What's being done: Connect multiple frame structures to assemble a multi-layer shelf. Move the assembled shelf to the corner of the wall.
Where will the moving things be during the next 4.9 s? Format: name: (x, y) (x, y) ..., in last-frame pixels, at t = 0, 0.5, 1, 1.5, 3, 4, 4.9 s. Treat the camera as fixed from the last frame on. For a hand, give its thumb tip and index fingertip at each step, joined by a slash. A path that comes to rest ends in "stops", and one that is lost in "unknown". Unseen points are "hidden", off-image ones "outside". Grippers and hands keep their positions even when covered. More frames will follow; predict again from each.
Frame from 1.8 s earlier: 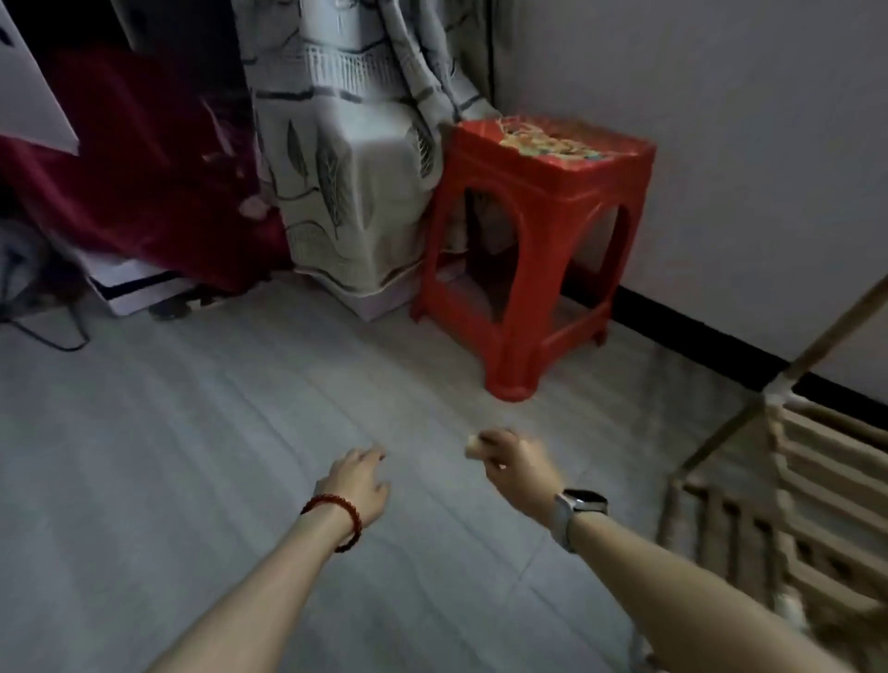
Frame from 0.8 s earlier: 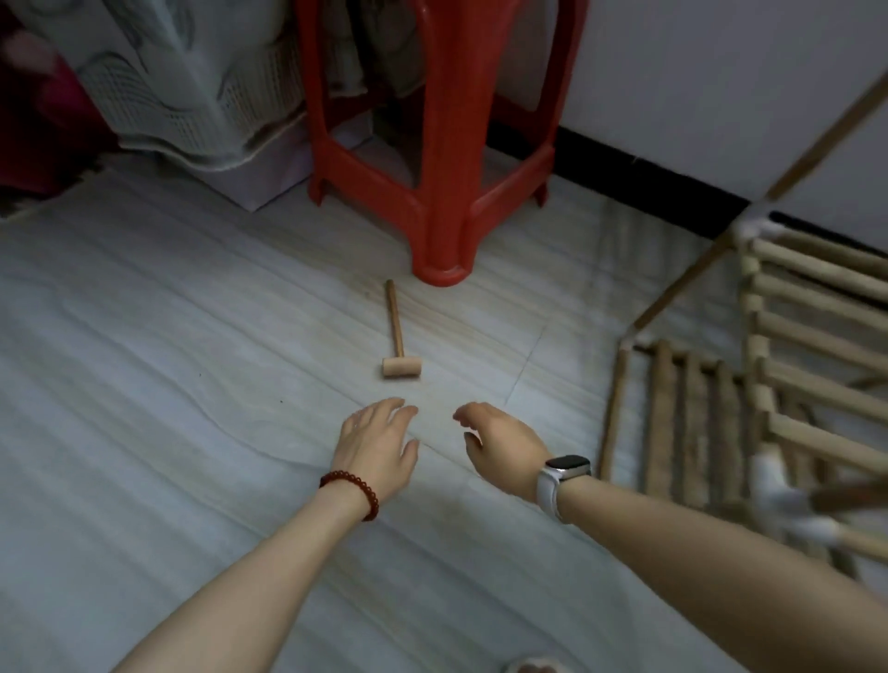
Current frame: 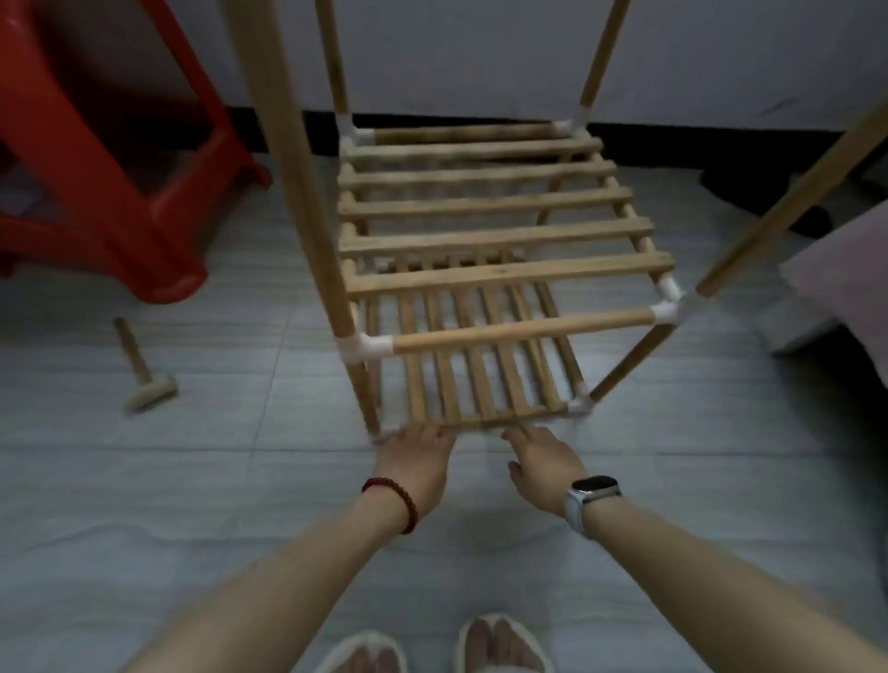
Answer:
wooden slatted multi-layer shelf: (493, 250) (496, 279) (490, 273) (495, 174) (482, 211) (481, 250) (469, 106)
left hand: (438, 454)/(451, 425) (452, 436)/(467, 413) (428, 475)/(446, 454) (470, 413)/(459, 396) (413, 387)/(407, 334) (360, 209)/(140, 136) outside
right hand: (510, 456)/(501, 426) (520, 449)/(505, 412) (513, 481)/(511, 453) (533, 385)/(543, 390) (608, 370)/(607, 322) (749, 228)/(741, 201) outside

